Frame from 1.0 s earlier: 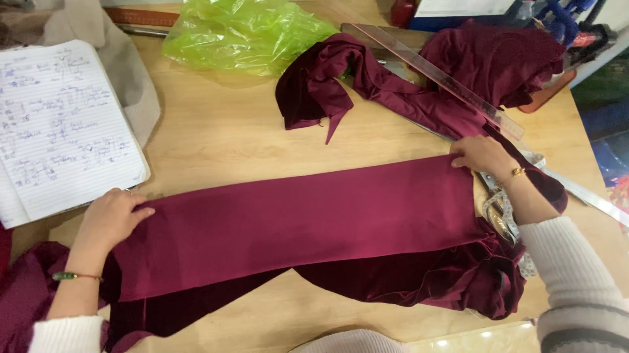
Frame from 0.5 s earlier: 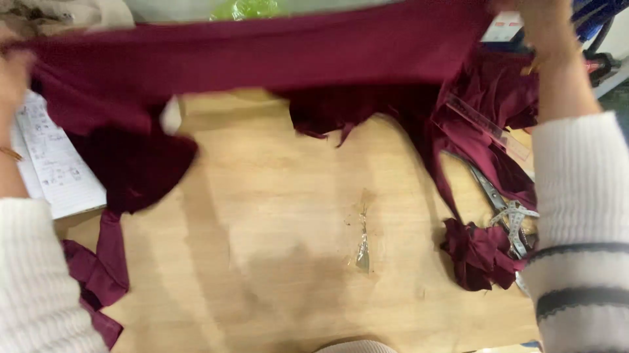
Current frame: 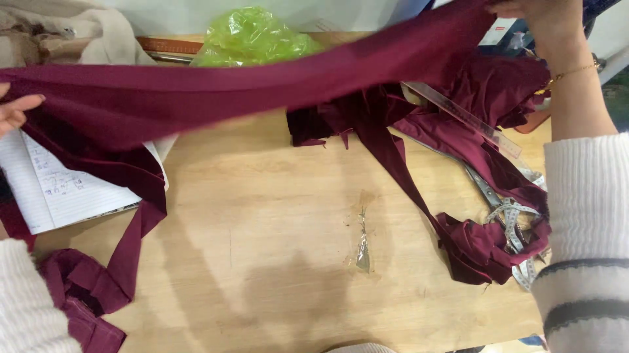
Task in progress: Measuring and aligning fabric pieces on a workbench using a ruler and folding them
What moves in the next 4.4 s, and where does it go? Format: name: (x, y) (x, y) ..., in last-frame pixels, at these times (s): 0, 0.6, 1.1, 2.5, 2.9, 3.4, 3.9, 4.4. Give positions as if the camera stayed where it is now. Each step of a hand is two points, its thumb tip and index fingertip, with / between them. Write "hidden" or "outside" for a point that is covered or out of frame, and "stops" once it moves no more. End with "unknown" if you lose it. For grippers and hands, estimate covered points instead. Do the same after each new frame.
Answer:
large burgundy velvet fabric piece: (260, 90) (258, 79) (276, 243) (291, 268) (291, 275) (292, 278) (284, 287) (258, 296)
left hand: (9, 115)/(12, 88) outside/(4, 116) (73, 329)/(81, 318) (312, 298)/(304, 265) (343, 303)/(335, 272) (153, 308)/(136, 293) (130, 304)/(115, 295) (53, 337)/(42, 324)
right hand: (519, 44)/(494, 8) (477, 37)/(475, 34) (438, 264)/(432, 261) (385, 251)/(387, 223) (421, 262)/(423, 235) (427, 264)/(433, 237) (236, 321)/(222, 296) (200, 327)/(192, 298)

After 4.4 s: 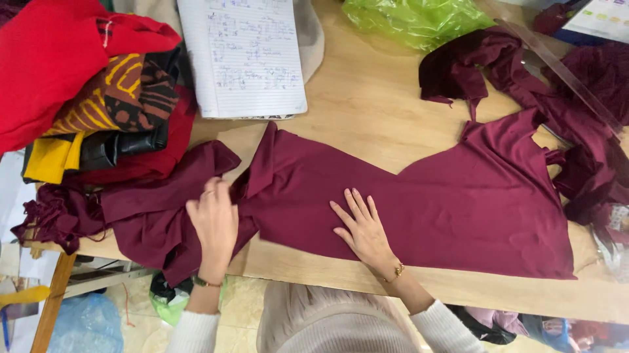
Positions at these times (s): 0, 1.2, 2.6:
left hand: (226, 201)/(228, 186) (267, 237)/(251, 220) (530, 256)/(538, 225)
right hand: (333, 228)/(331, 203) (282, 204)/(274, 178) (538, 181)/(549, 178)

